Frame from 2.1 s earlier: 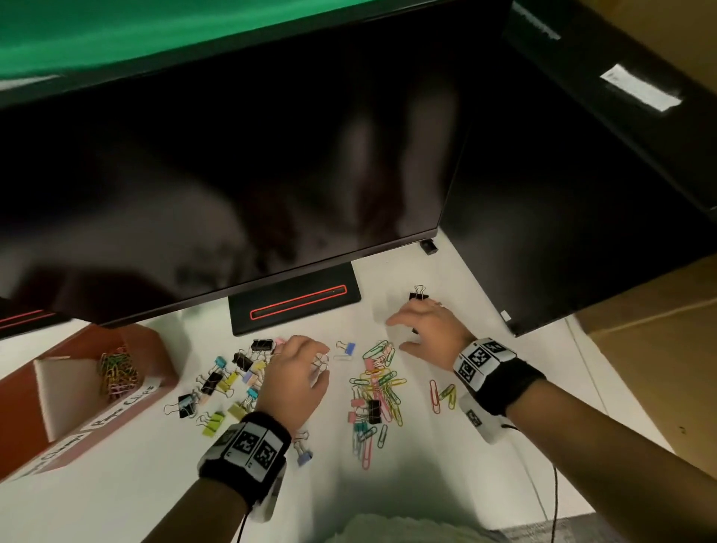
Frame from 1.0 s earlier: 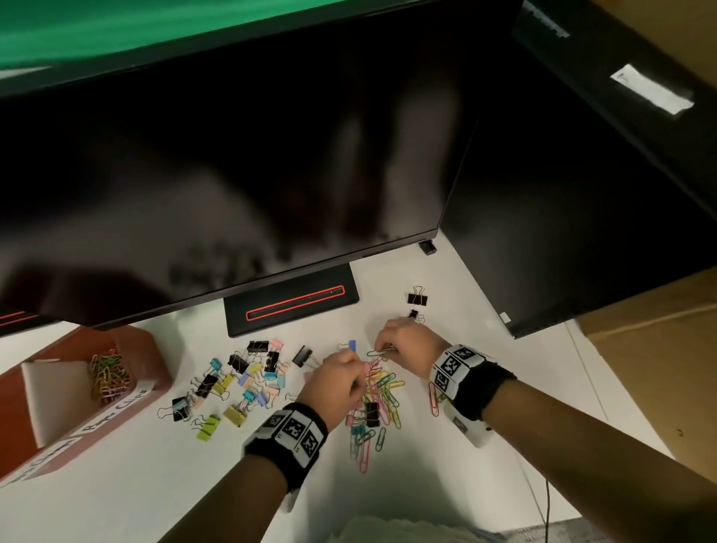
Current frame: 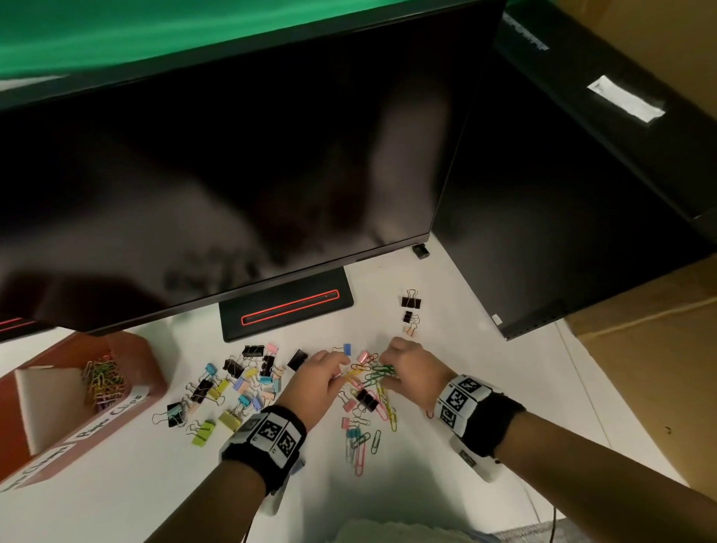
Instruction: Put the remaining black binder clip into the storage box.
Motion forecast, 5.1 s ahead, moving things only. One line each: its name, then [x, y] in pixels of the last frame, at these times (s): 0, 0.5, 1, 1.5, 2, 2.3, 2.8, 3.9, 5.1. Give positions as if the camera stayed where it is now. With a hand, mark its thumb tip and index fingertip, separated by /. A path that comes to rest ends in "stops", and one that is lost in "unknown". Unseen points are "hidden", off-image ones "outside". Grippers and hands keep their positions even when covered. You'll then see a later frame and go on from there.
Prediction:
bunch of colored paper clips: [354, 374] [351, 373] [329, 375] [71, 377] hidden hidden hidden hidden hidden
green paper clips: [381, 372] [371, 372] [381, 372] [123, 367] [115, 375] hidden hidden hidden hidden
left hand: [343, 373]/[352, 358] [343, 369]/[349, 366] [320, 375]/[323, 372] [63, 394]/[62, 390] [96, 391]/[107, 368] [257, 393]/[267, 376] [330, 367]/[332, 363] [365, 448]/[353, 430] [334, 429]/[339, 415]
right hand: [382, 376]/[381, 362] [373, 366]/[368, 367] [383, 373]/[376, 371] [138, 369]/[135, 368] [115, 380]/[118, 369] [347, 375]/[348, 353] [394, 394]/[387, 376] [368, 364]/[369, 361] [370, 363]/[364, 356]

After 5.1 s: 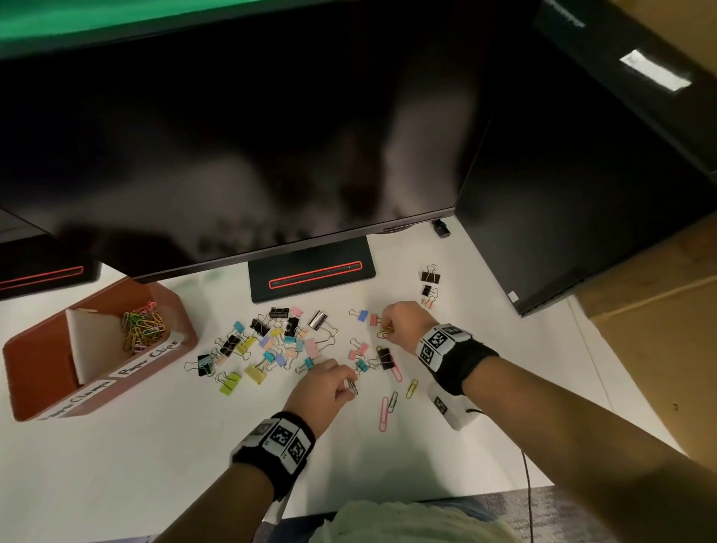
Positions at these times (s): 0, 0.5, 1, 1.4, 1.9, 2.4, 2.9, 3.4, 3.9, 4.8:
black binder clip: [385, 358] [385, 358] [385, 358] [385, 358] [385, 358] [385, 358] [385, 356] [338, 337] hidden hidden
red paper clip: [394, 372] [394, 372] [394, 372] [394, 372] [394, 372] [423, 371] [447, 370] [417, 371] [413, 368] [418, 365]
left hand: [354, 386]/[358, 375] [336, 396]/[344, 382] [329, 392]/[336, 378] [218, 331]/[215, 335] [114, 337]/[120, 316] [304, 360]/[314, 335] [391, 364]/[391, 340] [343, 344]/[345, 326] [373, 364]/[375, 355] [390, 357]/[388, 353]
right hand: [389, 330]/[383, 324] [395, 333]/[395, 328] [397, 330]/[400, 332] [287, 314]/[286, 311] [107, 324]/[116, 300] [353, 335]/[348, 315] [456, 380]/[436, 356] [418, 363]/[415, 362] [419, 360]/[416, 358] [429, 362]/[426, 358]

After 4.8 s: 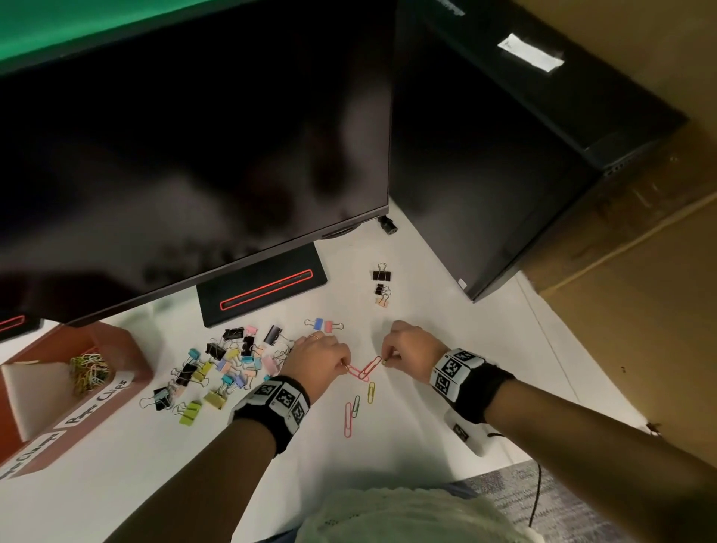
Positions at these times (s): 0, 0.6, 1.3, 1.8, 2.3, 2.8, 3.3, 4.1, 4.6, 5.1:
large pink paper clip: [347, 420] [347, 420] [348, 411] [337, 408] [332, 410] [315, 404] [276, 399] hidden hidden hidden
left hand: [348, 362]/[347, 358] [346, 364]/[350, 361] [354, 415]/[347, 400] [327, 403]/[328, 404] [321, 408]/[322, 408] [305, 408]/[306, 406] [266, 406]/[267, 404] [38, 390]/[49, 381] [145, 418]/[149, 377] [160, 407]/[167, 361]
right hand: [387, 361]/[385, 357] [374, 362]/[372, 358] [369, 391]/[365, 388] [373, 391]/[371, 387] [360, 404]/[356, 395] [358, 398]/[354, 395] [347, 402]/[346, 402] [36, 380]/[36, 360] [200, 363]/[202, 333] [227, 365]/[225, 358]

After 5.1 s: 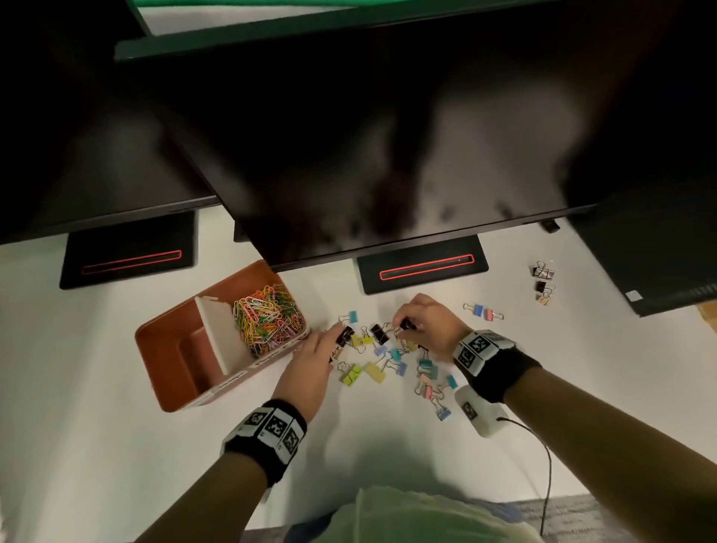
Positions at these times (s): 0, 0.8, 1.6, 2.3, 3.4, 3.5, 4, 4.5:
lime green binder clip: [352, 374] [352, 374] [352, 374] [338, 369] [326, 382] [300, 376] [249, 361] [200, 346]
black binder clip: [379, 334] [379, 334] [379, 334] [370, 329] [362, 334] [337, 331] [167, 355] hidden
left hand: [324, 364]/[338, 321] [203, 344]/[200, 336] [321, 380]/[324, 352] [340, 372]/[339, 362] [320, 382]/[320, 378] [293, 379]/[294, 375] [141, 341]/[161, 331] [345, 365]/[355, 340]
right hand: [400, 335]/[394, 328] [264, 338]/[257, 324] [353, 334]/[346, 301] [366, 337]/[360, 329] [355, 344]/[346, 340] [327, 347]/[317, 341] [165, 359]/[171, 334] [406, 345]/[390, 320]

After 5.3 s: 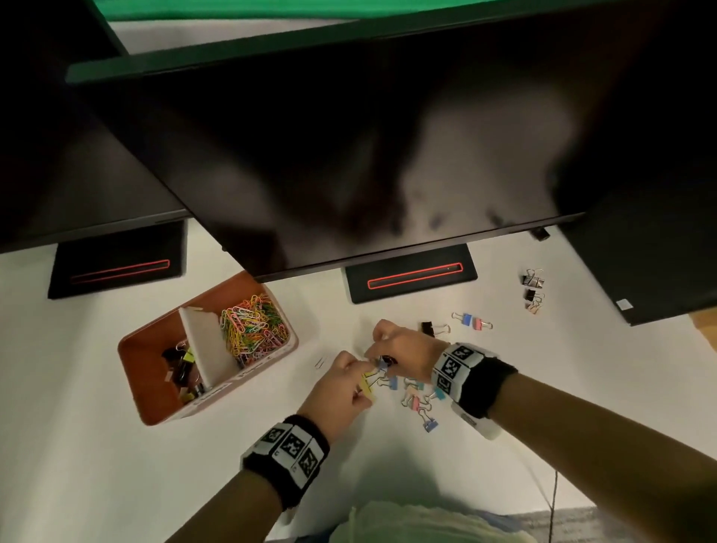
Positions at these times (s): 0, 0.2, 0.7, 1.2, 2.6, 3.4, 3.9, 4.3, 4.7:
yellow binder clip: [365, 387] [364, 384] [328, 387] [306, 395] hidden hidden hidden hidden hidden
black binder clip: [388, 360] [388, 353] [380, 353] [357, 370] hidden hidden hidden hidden hidden
black binder clip: [428, 328] [428, 328] [428, 328] [428, 328] [428, 328] [424, 341] [427, 343] [449, 323] [452, 323]
teal binder clip: hidden hidden hidden hidden [411, 376] [385, 375] [370, 377] [404, 357] [392, 352]
small yellow binder clip: hidden hidden hidden hidden [399, 343] [399, 343] [399, 343] [390, 350] [380, 356]
left hand: [368, 399]/[377, 369] [366, 392]/[368, 373] [330, 401]/[335, 370] [305, 409]/[313, 384] [398, 399]/[412, 358] [386, 378]/[384, 374] [366, 382]/[366, 377] [400, 357]/[400, 354] [389, 355]/[387, 352]
right hand: [386, 371]/[367, 357] [384, 364]/[376, 353] [373, 367]/[370, 356] [357, 372]/[347, 364] [429, 361]/[417, 333] [419, 360]/[405, 338] [420, 358]/[416, 352] [438, 338]/[436, 330] [440, 337]/[438, 328]

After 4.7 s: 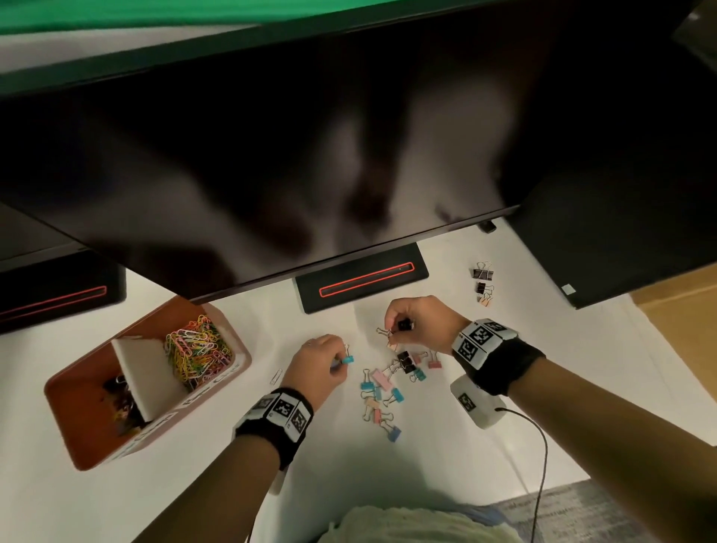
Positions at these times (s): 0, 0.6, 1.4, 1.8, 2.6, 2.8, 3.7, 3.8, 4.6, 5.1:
black binder clip: [406, 362] [406, 362] [406, 362] [406, 362] [408, 355] [407, 347] [408, 347] [410, 343] hidden hidden
black binder clip: [403, 325] [371, 333] hidden hidden hidden hidden hidden hidden hidden hidden
small yellow binder clip: [334, 366] [317, 379] hidden hidden hidden hidden hidden hidden hidden hidden
lavender binder clip: [393, 433] [393, 433] [393, 433] [393, 433] [366, 388] [368, 385] [361, 387] [360, 387] [90, 523] [90, 523]
left hand: [345, 363]/[342, 360] [321, 384]/[325, 370] [36, 429]/[42, 395] [259, 387]/[266, 360] [355, 382]/[358, 369] [355, 379]/[356, 374] [370, 394]/[372, 387] [369, 392]/[370, 384] [77, 413]/[80, 416] outside
right hand: [391, 341]/[388, 332] [357, 352]/[352, 345] [35, 405]/[50, 388] [342, 348]/[345, 323] [403, 369]/[394, 354] [404, 362]/[393, 346] [396, 359]/[390, 348] [397, 355]/[391, 344] [59, 416]/[65, 392] [200, 393]/[208, 381]

